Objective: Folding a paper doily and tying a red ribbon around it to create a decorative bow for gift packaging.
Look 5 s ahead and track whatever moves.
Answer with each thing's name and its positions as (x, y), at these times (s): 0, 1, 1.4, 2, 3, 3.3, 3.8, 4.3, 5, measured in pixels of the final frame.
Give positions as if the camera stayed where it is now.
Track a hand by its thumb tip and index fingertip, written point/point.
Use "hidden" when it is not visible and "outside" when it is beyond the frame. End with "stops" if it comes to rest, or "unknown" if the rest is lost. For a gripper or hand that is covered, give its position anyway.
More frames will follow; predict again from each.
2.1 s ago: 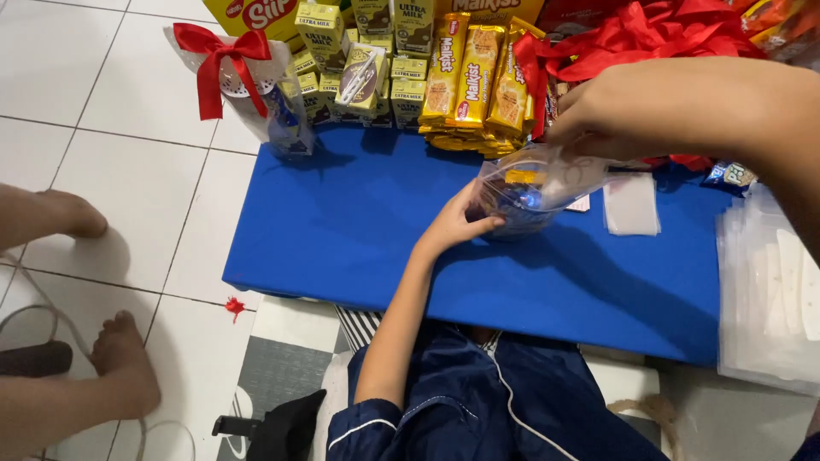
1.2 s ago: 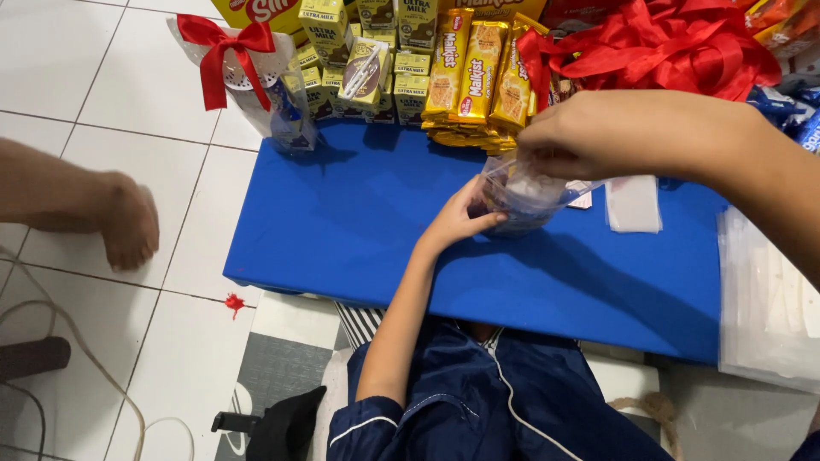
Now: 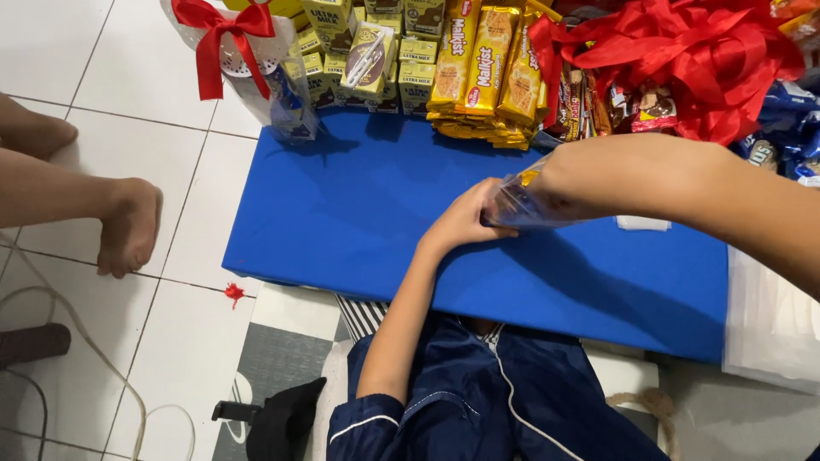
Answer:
clear zip pouch of snacks: (515, 202) (515, 200) (530, 190) (525, 190) (520, 197) (521, 199) (527, 197) stops
left hand: (519, 237)/(512, 186) (518, 233)/(508, 186) (511, 233)/(512, 175) (529, 216)/(539, 168) (527, 219)/(534, 175) (530, 214)/(541, 173) (522, 206)/(531, 182) (530, 201)/(529, 191) (531, 201)/(532, 185)
right hand: (544, 211)/(574, 211) (528, 212)/(530, 206) (581, 208)/(581, 185) (566, 210)/(551, 205) (560, 224)/(538, 202) (564, 215)/(547, 198) (568, 206)/(562, 188) (574, 203)/(569, 174) (579, 204)/(572, 175)

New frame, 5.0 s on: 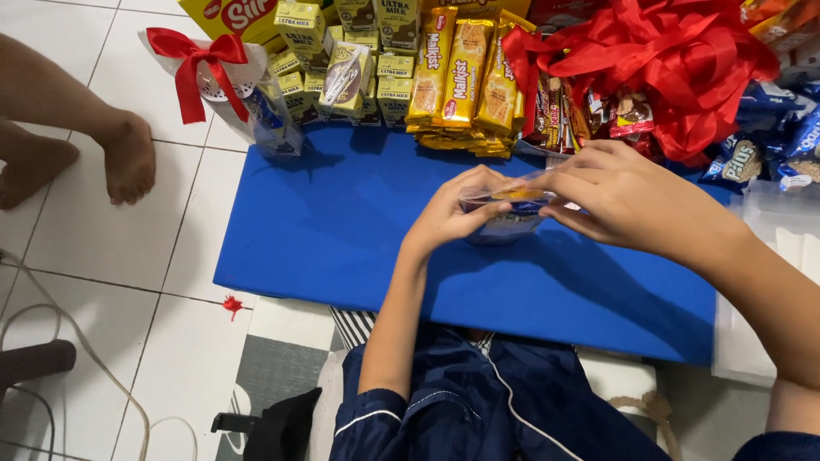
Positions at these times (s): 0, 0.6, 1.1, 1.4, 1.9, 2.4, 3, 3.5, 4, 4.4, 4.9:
clear zip pouch of snacks: (507, 209) (509, 208) (512, 206) (514, 204) (511, 208) (514, 201) (507, 222) (505, 227) (520, 218) (534, 218) (505, 201)
left hand: (508, 211)/(509, 195) (508, 208)/(511, 195) (510, 204)/(522, 179) (507, 203)/(516, 181) (510, 205)/(511, 191) (516, 222)/(510, 166) (544, 210)/(586, 167) (532, 210)/(600, 165) (514, 219)/(571, 168) (511, 227)/(546, 191) (490, 232)/(487, 154)
right hand: (552, 213)/(542, 185) (557, 213)/(546, 187) (551, 209)/(552, 180) (555, 220)/(607, 126) (528, 206)/(535, 187) (530, 218)/(540, 165) (523, 223)/(541, 175) (516, 221)/(528, 181) (501, 237)/(521, 197) (500, 235)/(518, 196) (526, 229)/(538, 180)

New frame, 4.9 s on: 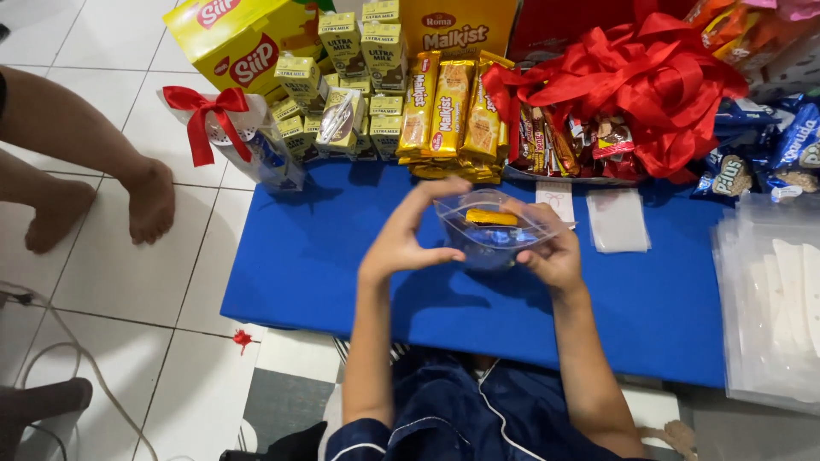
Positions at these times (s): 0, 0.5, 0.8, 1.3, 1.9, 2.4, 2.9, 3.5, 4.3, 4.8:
left hand: (473, 262)/(466, 189) (495, 244)/(489, 217) (491, 241)/(482, 219) (496, 258)/(489, 210) (498, 257)/(492, 211) (496, 235)/(493, 222) (492, 250)/(488, 219) (492, 235)/(492, 225) (496, 233)/(498, 223) (497, 230)/(494, 224)
right hand: (515, 257)/(524, 210) (511, 244)/(516, 217) (511, 241)/(512, 214) (539, 249)/(525, 211) (535, 251)/(539, 242) (533, 247)/(536, 239) (535, 254)/(498, 250) (546, 246)/(535, 240) (540, 244)/(524, 214) (525, 241)/(530, 222)

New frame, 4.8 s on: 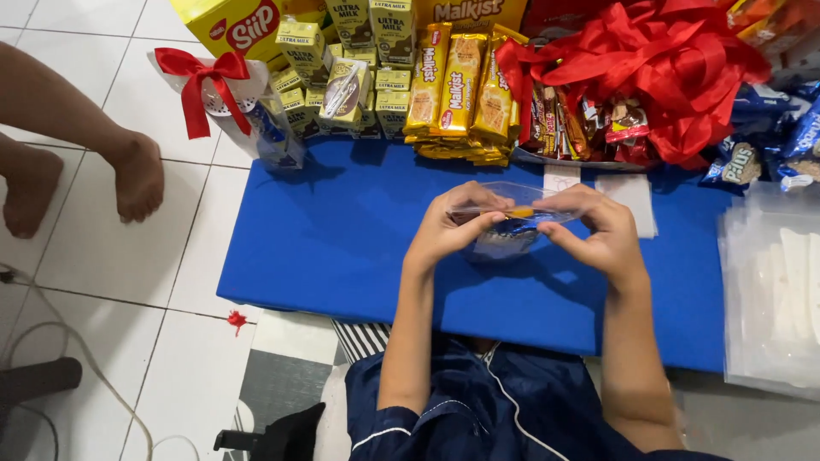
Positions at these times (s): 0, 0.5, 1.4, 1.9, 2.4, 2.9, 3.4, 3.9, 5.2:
left hand: (508, 216)/(504, 209) (509, 220)/(505, 213) (508, 226)/(502, 216) (508, 230)/(503, 214) (511, 234)/(510, 220) (509, 235)/(507, 226) (510, 233)/(506, 226) (510, 237)/(500, 232) (485, 232)/(481, 223)
right hand: (536, 227)/(540, 208) (537, 221)/(540, 212) (559, 225)/(567, 223) (551, 226)/(561, 222) (540, 229)/(550, 226) (534, 234)/(542, 227) (522, 231)/(533, 226) (547, 232)/(539, 197) (523, 221)/(525, 216)

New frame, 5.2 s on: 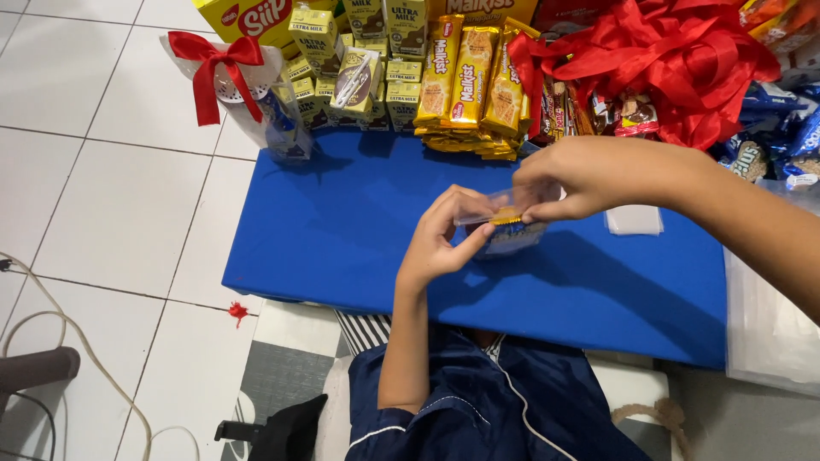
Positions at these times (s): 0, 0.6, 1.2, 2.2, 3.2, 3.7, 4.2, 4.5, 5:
left hand: (496, 226)/(492, 217) (485, 220)/(484, 214) (484, 223)/(482, 221) (485, 218)/(481, 224) (474, 218)/(468, 222) (482, 224)/(478, 206) (483, 214)/(486, 209) (494, 217)/(488, 211) (497, 219)/(488, 219)
right hand: (534, 215)/(535, 211) (524, 211)/(523, 206) (511, 223)/(509, 210) (504, 212)/(496, 210) (547, 224)/(529, 190) (566, 214)/(569, 208) (567, 220)/(564, 205) (518, 217)/(503, 196) (510, 213)/(515, 206)

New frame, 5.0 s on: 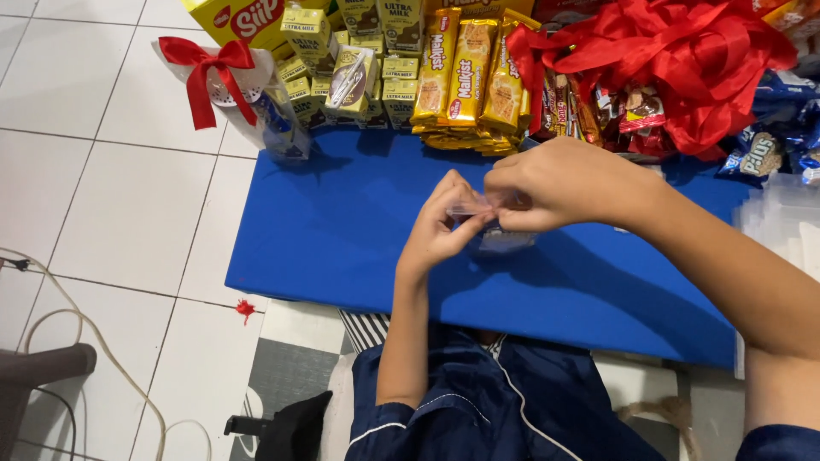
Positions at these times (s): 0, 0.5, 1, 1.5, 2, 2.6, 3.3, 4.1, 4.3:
white paper doily: hidden hidden hidden hidden hidden outside outside (671, 217) (627, 201)
left hand: (495, 216)/(486, 216) (488, 219)/(479, 221) (478, 227)/(481, 218) (478, 220)/(474, 214) (458, 222)/(455, 212) (404, 247)/(412, 243) outside unknown
right hand: (509, 210)/(514, 203) (525, 217)/(526, 213) (567, 216)/(564, 207) (590, 215)/(574, 202) (603, 212)/(589, 192) outside outside (745, 251)/(728, 225) (705, 237)/(686, 219)

